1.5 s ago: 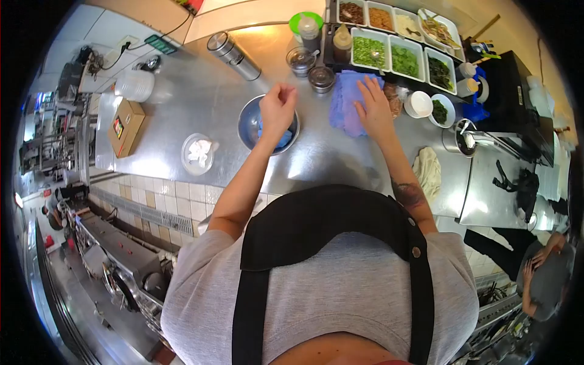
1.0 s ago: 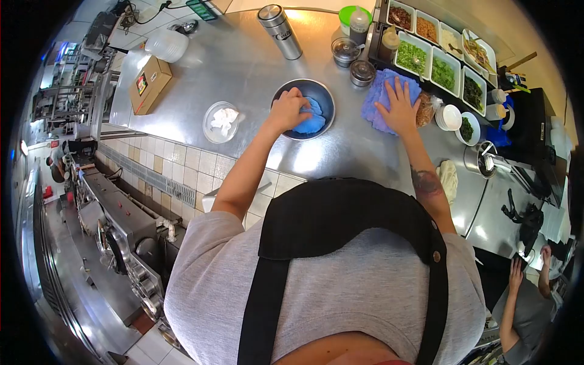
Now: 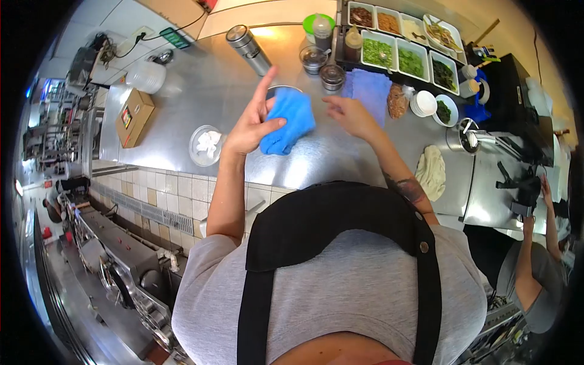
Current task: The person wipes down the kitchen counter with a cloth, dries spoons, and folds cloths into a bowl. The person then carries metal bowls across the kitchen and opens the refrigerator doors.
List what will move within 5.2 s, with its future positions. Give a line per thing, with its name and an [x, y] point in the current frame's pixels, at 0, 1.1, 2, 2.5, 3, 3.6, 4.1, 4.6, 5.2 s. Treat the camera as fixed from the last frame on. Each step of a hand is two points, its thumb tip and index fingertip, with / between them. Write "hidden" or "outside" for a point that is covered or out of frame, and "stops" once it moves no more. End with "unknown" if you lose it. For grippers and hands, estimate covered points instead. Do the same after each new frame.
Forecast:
blue cloth: [288, 120] [343, 85] [356, 113] [343, 111] [329, 170] [345, 170] [346, 139] [337, 173] [335, 156]
left hand: [288, 124]/[278, 74] [316, 74]/[329, 77] [322, 100]/[325, 103] [312, 116]/[314, 117] [314, 200]/[313, 197] [314, 166]/[307, 162] [318, 165]/[321, 154] [317, 184]/[316, 178] [335, 182]/[326, 157]
right hand: [324, 114]/[321, 102] [363, 56]/[352, 49] [391, 102]/[386, 101] [381, 108]/[378, 106] [359, 188]/[361, 184] [380, 156]/[382, 150] [377, 164]/[371, 148] [361, 188]/[361, 181] [331, 168]/[327, 147]

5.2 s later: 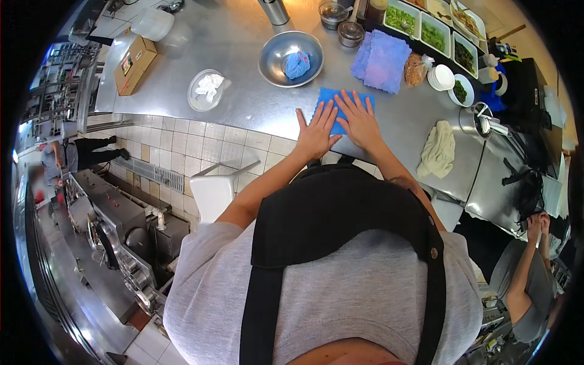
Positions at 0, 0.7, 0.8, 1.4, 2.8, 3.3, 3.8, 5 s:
blue cloth: [345, 109] [353, 104] [368, 97] [394, 46] [385, 53] stops
blue cloth: [297, 65] [297, 65] [297, 65] [297, 65] [287, 20] [365, 54] [387, 44] [367, 89]
left hand: [341, 137]/[335, 108] [344, 103]/[338, 96] [358, 98]/[349, 86] [337, 83]/[335, 80] outside outside/[345, 7] [346, 11]/[348, 10] [363, 56]/[358, 57]
right hand: [339, 121]/[338, 98] [357, 109]/[364, 104] [379, 94]/[383, 84] [379, 53]/[382, 35] [326, 96]/[320, 68] [407, 97]/[411, 67] [441, 78]/[443, 82] [394, 86]/[397, 81]

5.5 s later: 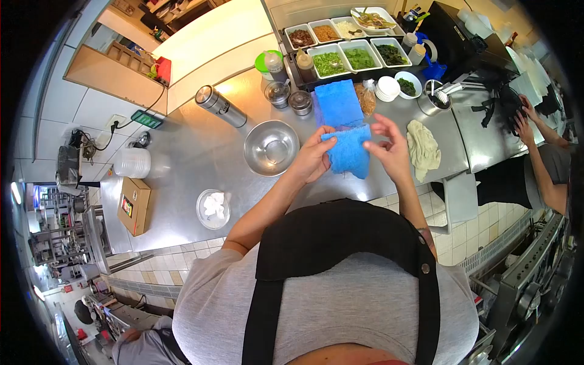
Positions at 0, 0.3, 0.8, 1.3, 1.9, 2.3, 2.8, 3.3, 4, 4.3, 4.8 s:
blue cloth: [349, 150] [342, 107] [341, 106] stops
pale yellow rag: [423, 149] [423, 149] [418, 136] [440, 138] [427, 154] [319, 171] [286, 172] [316, 158] stops
steel mixing bowl: [271, 148] [271, 148] [271, 148] [271, 148] [272, 148] [259, 176] [163, 226] [173, 225] [182, 198] [240, 167] [406, 229]
clear plastic lid with crumpled white tissue: [214, 208] [214, 208] [214, 208] [214, 208] [214, 208] [214, 208] [214, 208] [214, 208] [256, 191] [337, 214] [415, 299]
left hand: [335, 136]/[337, 133] [328, 92]/[323, 86] [355, 115]/[352, 93] unknown
right hand: [363, 143]/[362, 129] [352, 100]/[354, 95] [419, 129]/[423, 121] [430, 146]/[440, 130] [422, 161]/[427, 147] [297, 179]/[300, 161] [271, 185]/[262, 174] [208, 188]/[208, 186] [270, 179]/[273, 179] [367, 222]/[367, 221] [424, 322]/[425, 321]

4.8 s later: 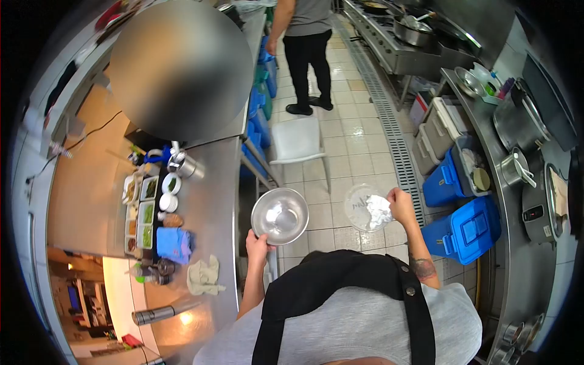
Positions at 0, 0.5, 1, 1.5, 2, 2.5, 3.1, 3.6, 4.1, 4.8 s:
steel mixing bowl: [280, 216] [315, 150] [375, 77] [360, 54] [355, 28] [321, 24] [305, 6] outside outside outside
clear plastic lid with crumpled white tissue: [368, 207] [404, 144] [414, 85] [379, 33] [363, 18] [334, 7] [324, 4] outside outside outside
left hand: [265, 235]/[263, 231] [306, 151]/[301, 149] [364, 74]/[360, 72] [356, 49]/[352, 50] [349, 26]/[345, 27] [321, 20]/[318, 22] [303, 5]/[299, 6] outside outside outside
right hand: [392, 199]/[391, 197] [423, 133]/[424, 134] [428, 74]/[428, 75] [390, 25]/[390, 26] [372, 13]/[372, 13] [341, 2]/[341, 2] outside outside outside outside

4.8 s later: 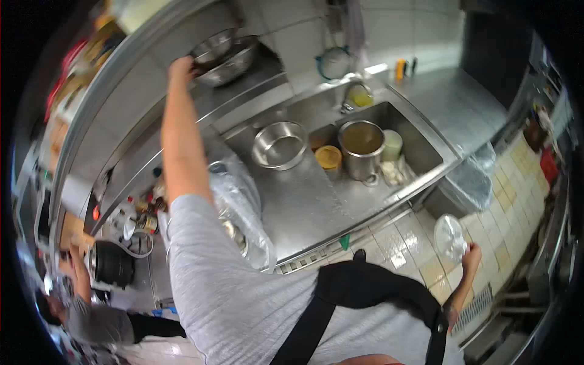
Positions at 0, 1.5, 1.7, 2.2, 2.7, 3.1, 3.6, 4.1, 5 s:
steel mixing bowl: [213, 47] [315, 107] [284, 123] [286, 123] [290, 134] [290, 134] [290, 134] [290, 134] hidden
large steel colander holding metal dishes: [228, 66] [326, 132] [297, 134] [287, 138] [297, 146] [297, 146] [297, 146] [297, 146] hidden
left hand: [189, 67]/[188, 69] [294, 168]/[293, 167] [281, 164]/[286, 163] [277, 160]/[265, 158] [405, 130]/[396, 125] [448, 228]/[441, 222] [485, 202]/[482, 198] [464, 301]/[465, 299] outside
right hand: [469, 245]/[469, 247] [472, 208]/[472, 212] [471, 210]/[471, 212] [471, 270]/[469, 275] [472, 279]/[469, 283] [486, 307]/[480, 310] [492, 280]/[492, 281] [347, 317]/[346, 312] [259, 312]/[261, 308]

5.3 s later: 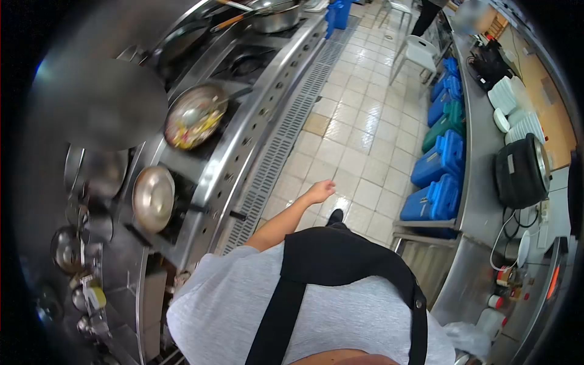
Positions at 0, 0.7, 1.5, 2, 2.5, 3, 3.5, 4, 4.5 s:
left hand: [335, 190]/[335, 185] [327, 69]/[324, 71] [349, 25]/[345, 27] outside outside outside outside outside outside
right hand: [381, 271]/[381, 274] [410, 113]/[410, 118] [403, 16]/[402, 17] [407, 19]/[408, 21] outside outside/[399, 0] outside outside outside

